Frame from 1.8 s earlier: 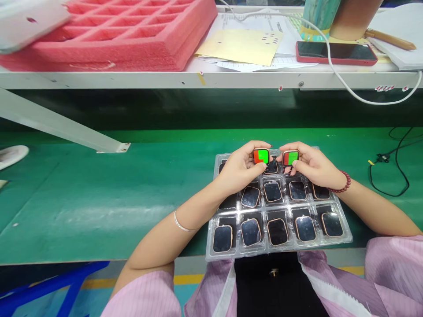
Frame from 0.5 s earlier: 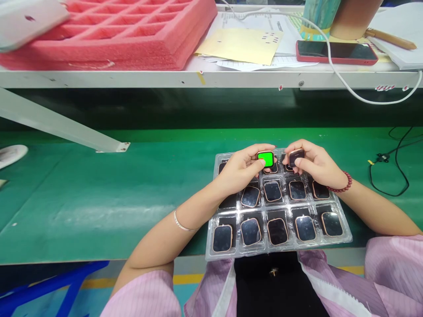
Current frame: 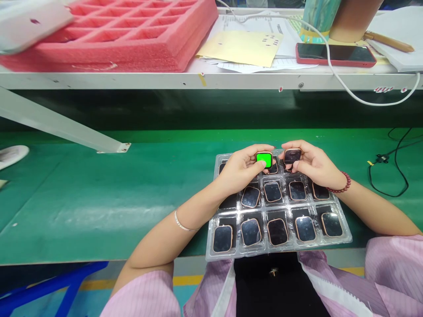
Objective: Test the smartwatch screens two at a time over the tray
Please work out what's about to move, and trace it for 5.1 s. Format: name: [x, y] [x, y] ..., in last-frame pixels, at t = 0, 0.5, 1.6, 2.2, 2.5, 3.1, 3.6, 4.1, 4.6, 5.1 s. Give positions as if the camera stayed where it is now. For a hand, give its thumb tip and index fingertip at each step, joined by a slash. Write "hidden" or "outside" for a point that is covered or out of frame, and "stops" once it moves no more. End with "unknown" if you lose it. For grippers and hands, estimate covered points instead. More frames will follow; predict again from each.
rose-gold smartwatch: [264, 160] [262, 158] [265, 155] [266, 160] [267, 160] [267, 160] [264, 162] [266, 161] [266, 155] [266, 263]
right hand: [290, 167]/[282, 149] [288, 169]/[277, 149] [287, 170]/[283, 151] [288, 170]/[284, 159] [287, 169]/[283, 157] [288, 166]/[284, 156] [288, 165]/[283, 157] [290, 171]/[286, 161] [291, 171]/[285, 156] [295, 155]/[283, 149]

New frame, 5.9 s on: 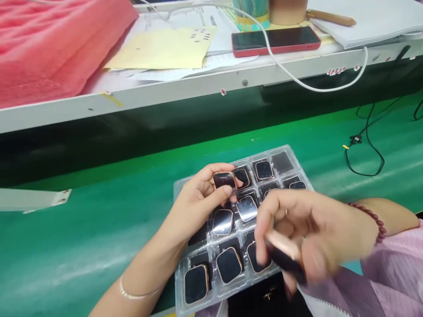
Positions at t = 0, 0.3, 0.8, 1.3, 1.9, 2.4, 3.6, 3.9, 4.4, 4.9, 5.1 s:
rose-gold smartwatch: [225, 183] [221, 179] [155, 241] [198, 204] [222, 183] [224, 174] [233, 185] [234, 184] [222, 181] [193, 231] [195, 233]
rose-gold smartwatch: [286, 255] [262, 166] [302, 187] [282, 180] [261, 172] [257, 166] [254, 177] [254, 177] [260, 175] [286, 162] hidden
left hand: [238, 183]/[235, 169] [234, 187]/[231, 167] [179, 251]/[208, 175] unknown
right hand: [308, 272]/[260, 232] [259, 171]/[248, 156] [299, 212]/[263, 161] [275, 199]/[255, 172] [260, 182]/[246, 169] [260, 176]/[244, 156] [255, 187]/[243, 171] [255, 185]/[243, 169] [260, 185]/[247, 173] [284, 156]/[285, 158] [265, 183]/[268, 182]

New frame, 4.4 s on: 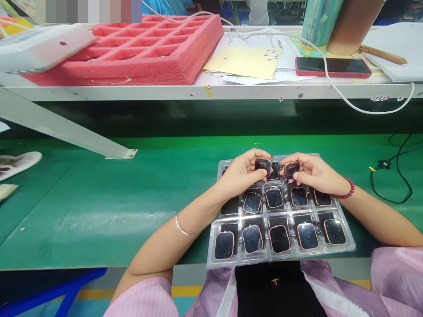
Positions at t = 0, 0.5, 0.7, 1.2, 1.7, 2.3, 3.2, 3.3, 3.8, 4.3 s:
rose-gold smartwatch: [262, 166] [230, 201] stops
rose-gold smartwatch: [292, 170] [312, 167] hidden hidden hidden hidden hidden hidden hidden hidden
rose-gold smartwatch: [252, 203] [252, 203] [252, 203] [261, 173] [266, 172] [264, 171] [263, 173] stops
rose-gold smartwatch: [275, 198] [275, 198] [275, 198] [289, 172] [290, 163] [291, 168] stops
left hand: [270, 174]/[270, 160] [237, 192]/[237, 195] [240, 195]/[243, 192] [271, 176]/[268, 170] [269, 172]/[273, 154] [269, 174]/[273, 163] [270, 175]/[272, 166] stops
right hand: [290, 178]/[281, 166] [312, 160]/[312, 163] [293, 178]/[294, 179] [284, 177]/[284, 170] [292, 167]/[282, 153] [288, 171]/[280, 162] [286, 173]/[281, 167] stops

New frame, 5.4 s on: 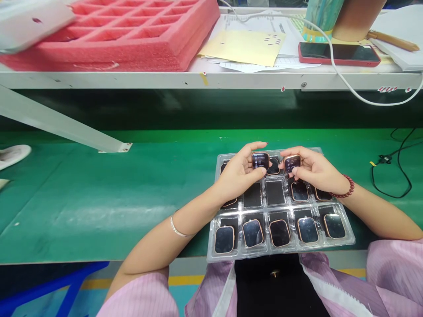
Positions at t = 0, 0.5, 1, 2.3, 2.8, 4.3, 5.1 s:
left hand: [269, 165]/[269, 151] [268, 171]/[270, 153] [270, 165]/[271, 161] [268, 171]/[268, 158] [268, 174]/[269, 155] [266, 175]/[269, 151] [269, 172]/[269, 151]

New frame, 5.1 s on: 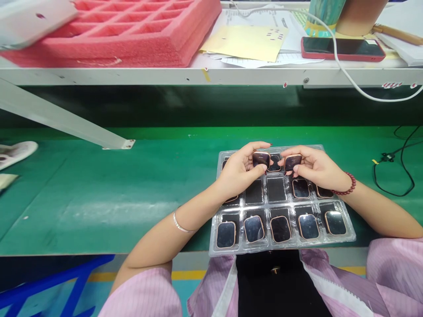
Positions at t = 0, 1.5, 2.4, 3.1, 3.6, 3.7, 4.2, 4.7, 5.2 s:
rose-gold smartwatch: [261, 160] [264, 161] [262, 162] [266, 161] [259, 158] [260, 159] [261, 147] [265, 155] [266, 161]
rose-gold smartwatch: [293, 163] [297, 161] [298, 163] [297, 160] [293, 160] [293, 161] [299, 148] [295, 155] [298, 163]
left hand: [270, 168]/[270, 147] [271, 167]/[274, 154] [270, 172]/[273, 156] [269, 174]/[276, 153] [268, 168]/[268, 154] [268, 169]/[268, 153] [257, 146]/[272, 146] [272, 168]/[271, 144] [270, 170]/[274, 150]
right hand: [290, 170]/[280, 157] [291, 170]/[285, 158] [291, 173]/[287, 163] [292, 167]/[288, 158] [291, 169]/[281, 155] [291, 167]/[281, 153] [309, 143]/[286, 149] [293, 170]/[285, 148] [289, 173]/[288, 162]

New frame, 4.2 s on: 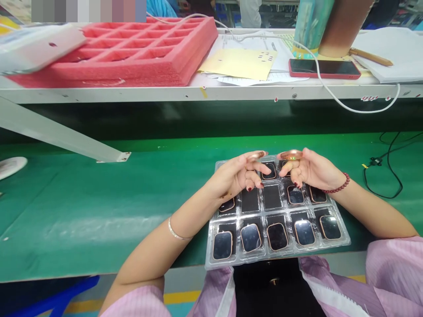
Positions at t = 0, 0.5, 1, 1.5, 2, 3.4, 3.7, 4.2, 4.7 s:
rose-gold smartwatch: [256, 156] [259, 163] [261, 169] [261, 171] [261, 171] [259, 249] [259, 177] [268, 181] [259, 221]
rose-gold smartwatch: [291, 156] [288, 163] [291, 170] [291, 169] [290, 169] [289, 167] [303, 190] [335, 198] [292, 168]
left hand: [251, 155]/[266, 155] [267, 176]/[265, 153] [265, 177]/[269, 159] [266, 178]/[269, 163] [265, 178]/[269, 162] [248, 276]/[282, 242] [262, 197]/[268, 170] [270, 196]/[277, 168] [262, 225]/[281, 196]
right hand: [299, 151]/[279, 157] [286, 177]/[278, 156] [283, 179]/[281, 170] [285, 178]/[280, 169] [285, 180]/[279, 168] [297, 161]/[278, 156] [317, 195]/[290, 183] [367, 206]/[313, 191] [298, 162]/[281, 157]

